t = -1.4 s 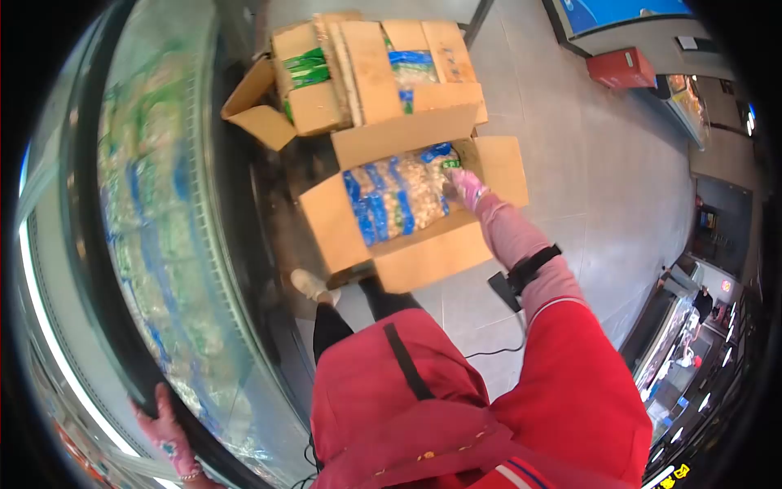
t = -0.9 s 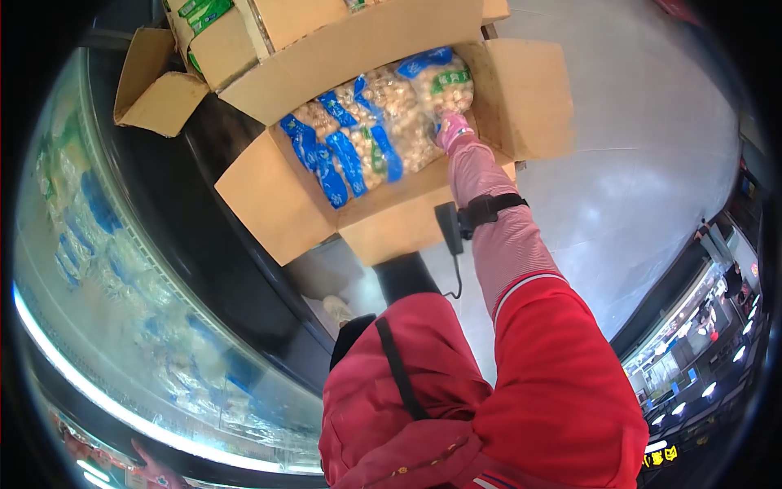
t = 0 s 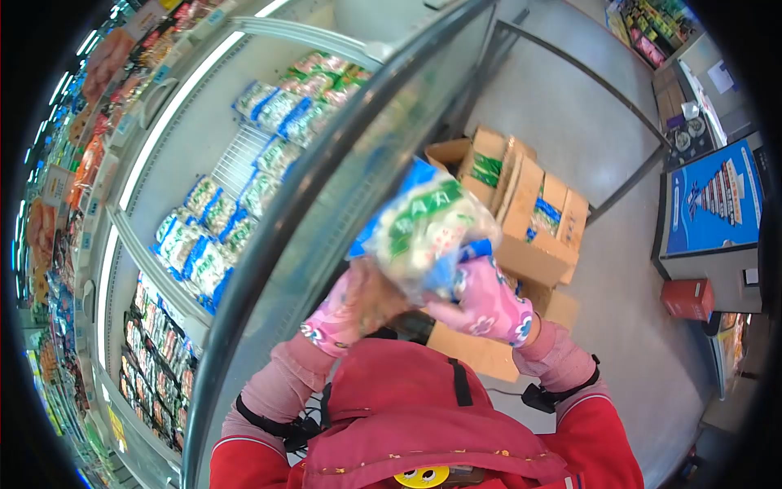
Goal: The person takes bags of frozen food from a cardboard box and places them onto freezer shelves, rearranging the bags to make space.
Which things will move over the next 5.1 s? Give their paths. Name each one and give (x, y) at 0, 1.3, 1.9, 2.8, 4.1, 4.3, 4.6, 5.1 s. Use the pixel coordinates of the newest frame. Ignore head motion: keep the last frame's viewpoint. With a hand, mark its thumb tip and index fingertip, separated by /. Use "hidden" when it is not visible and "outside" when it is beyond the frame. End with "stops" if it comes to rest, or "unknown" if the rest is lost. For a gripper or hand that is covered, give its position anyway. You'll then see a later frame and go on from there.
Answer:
blue-edged bag of meatballs: (428, 232) (231, 213) (234, 233) stops
blue-edged bag of meatballs: hidden hidden hidden hidden (488, 311) (486, 306) (459, 222) (202, 352)
blue-edged bag of meatballs: hidden hidden hidden hidden (505, 312) (522, 327) (471, 299) (405, 187)
left hand: (354, 251)/(403, 238) (185, 291)/(161, 279) (165, 307)/(184, 304) (185, 283)/(148, 269) (267, 179)/(249, 149) (285, 184)/(260, 161) (322, 175)/(309, 153) (158, 314)/(181, 309)
right hand: (429, 303)/(422, 283) (220, 202)/(227, 194) (225, 245)/(217, 231) (394, 43)/(392, 47) (489, 309)/(491, 306) (498, 305)/(500, 304) (484, 252)/(486, 245) (244, 349)/(230, 340)

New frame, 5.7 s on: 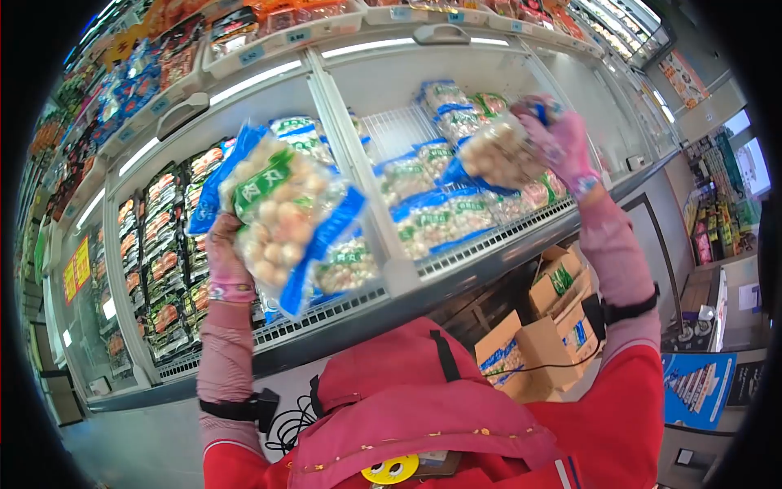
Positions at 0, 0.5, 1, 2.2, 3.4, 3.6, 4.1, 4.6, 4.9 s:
blue-edged bag of meatballs: (279, 214) (322, 239) (402, 176) (355, 155) stops
blue-edged bag of meatballs: (501, 155) (444, 240) (444, 240) (444, 240) (379, 203) (377, 206) (394, 197) (341, 117) (336, 126)
left hand: (239, 220)/(247, 210) (312, 211)/(319, 216) (352, 160)/(347, 172) (379, 171)/(346, 187) (385, 161)/(382, 157) (387, 169)/(381, 165) (353, 162)/(358, 169) (372, 158)/(329, 171) (359, 190)/(329, 200)
right hand: (522, 118)/(521, 102) (402, 185)/(397, 186) (406, 169)/(401, 165) (394, 144)/(392, 146) (403, 156)/(388, 148) (396, 156)/(391, 154) (413, 163)/(406, 165) (358, 118)/(354, 117) (353, 139)/(345, 129)

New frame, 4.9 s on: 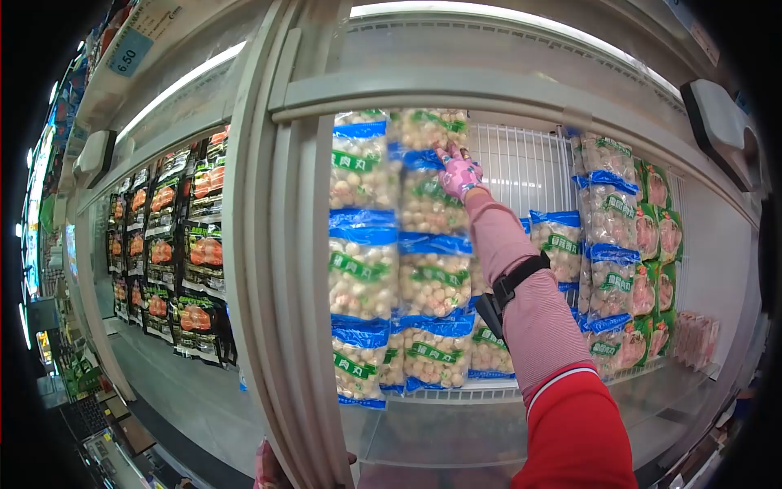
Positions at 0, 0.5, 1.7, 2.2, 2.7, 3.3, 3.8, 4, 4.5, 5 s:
blue-edged bag of meatballs: hidden hidden (468, 463) (468, 463) (468, 463) (476, 481) outside hidden hidden outside
blue-edged bag of meatballs: hidden hidden (494, 464) (494, 464) (493, 458) (500, 477) outside outside hidden (497, 452)
left hand: (323, 478)/(288, 430) (330, 483)/(278, 407) outside outside outside outside outside outside (159, 409)/(173, 387) (332, 419)/(350, 354)
right hand: (443, 173)/(438, 147) (562, 293)/(553, 275) outside (468, 477)/(468, 474) (489, 467)/(478, 468) (497, 483)/(494, 481) outside unknown

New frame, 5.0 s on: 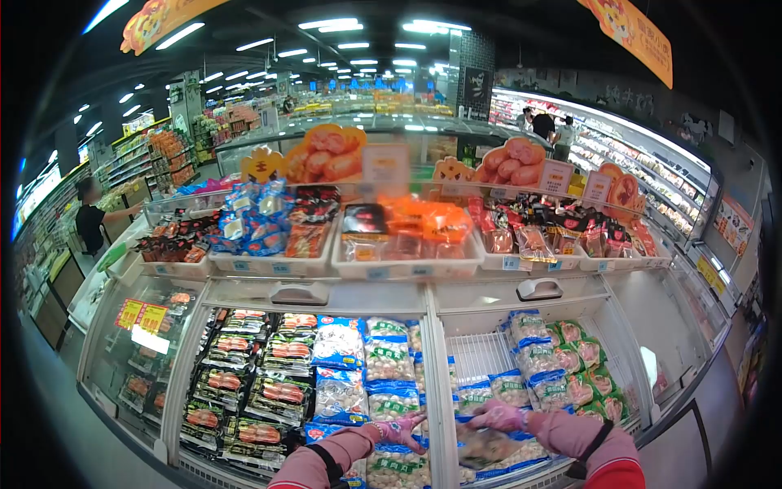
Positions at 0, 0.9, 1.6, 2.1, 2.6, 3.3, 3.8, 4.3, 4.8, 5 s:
blue-edged bag of meatballs: (485, 446) (469, 429) (496, 424) (477, 427) (465, 421) (463, 429) (480, 435) (468, 444) (462, 447) (456, 453)
blue-edged bag of meatballs: (513, 452) (512, 412) (512, 412) (512, 412) (512, 412) (512, 412) (512, 412) (512, 412) (512, 412) (505, 418)
left hand: (421, 449)/(427, 411) (458, 448)/(466, 442) (484, 436)/(490, 426) (466, 436)/(477, 438) (450, 403)/(442, 420) (442, 446)/(443, 433) (429, 428)/(426, 427) (445, 459)/(436, 448) (465, 461)/(474, 455) (458, 469)/(464, 467)
right hand: (477, 426)/(473, 425) (455, 385)/(459, 387) (509, 390)/(512, 396) (504, 422)/(501, 415) (480, 415)/(486, 415) (490, 423)/(490, 416) (497, 438)/(500, 431) (442, 458)/(441, 452) (525, 413)/(529, 408) (517, 431)/(526, 418)

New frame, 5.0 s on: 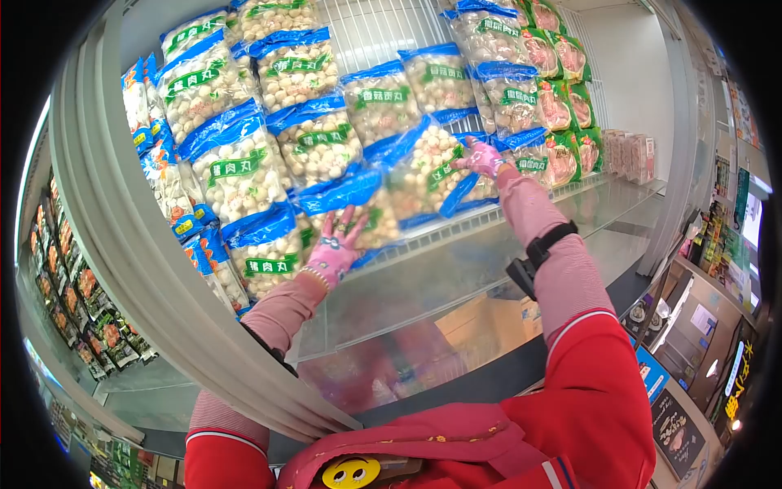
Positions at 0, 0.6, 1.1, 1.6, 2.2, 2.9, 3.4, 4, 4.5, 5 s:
blue-edged bag of meatballs: (352, 214) (349, 219) (350, 222) (350, 222) (343, 226) (339, 233) (339, 233) hidden hidden hidden
blue-edged bag of meatballs: (430, 169) (419, 154) (310, 123) (303, 131) (309, 133) (310, 141) (310, 141) hidden hidden hidden
blue-edged bag of meatballs: hidden hidden hidden hidden hidden hidden (453, 327) (453, 327) (464, 311) (466, 315)
left hand: (360, 251)/(369, 241) (350, 249)/(357, 238) (310, 209)/(297, 198) (334, 181)/(337, 142) (310, 159)/(325, 137) (234, 228)/(238, 203) (411, 437)/(459, 436) (551, 343)/(595, 331) (556, 336)/(597, 331) (552, 317)/(578, 278)
right hand: (453, 166)/(469, 139) (443, 144)/(446, 136) (287, 152)/(271, 146) (342, 168)/(339, 145) (368, 248)/(372, 239) (521, 199)/(516, 177) (500, 385)/(499, 379) (447, 378)/(444, 374) (460, 305)/(457, 306) (466, 325)/(462, 326)

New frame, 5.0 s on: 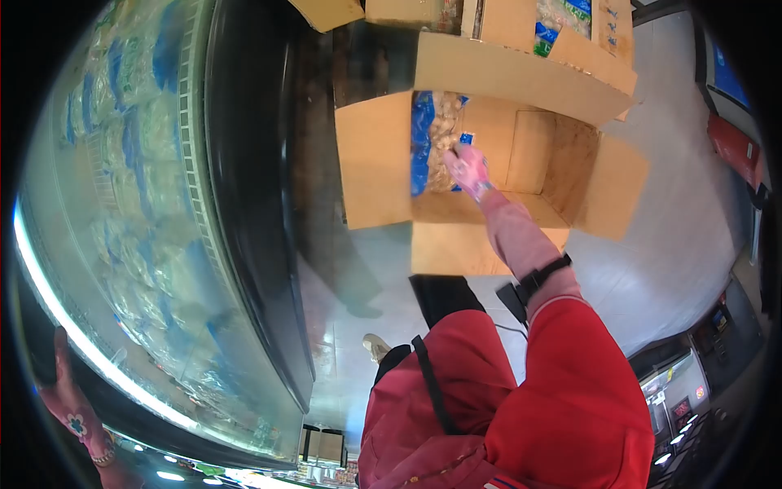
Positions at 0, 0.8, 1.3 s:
blue-edged bag of meatballs: (437, 141) (439, 145) (488, 159)
right hand: (449, 156)/(452, 161) (416, 143)/(412, 135) (493, 181)/(493, 176)

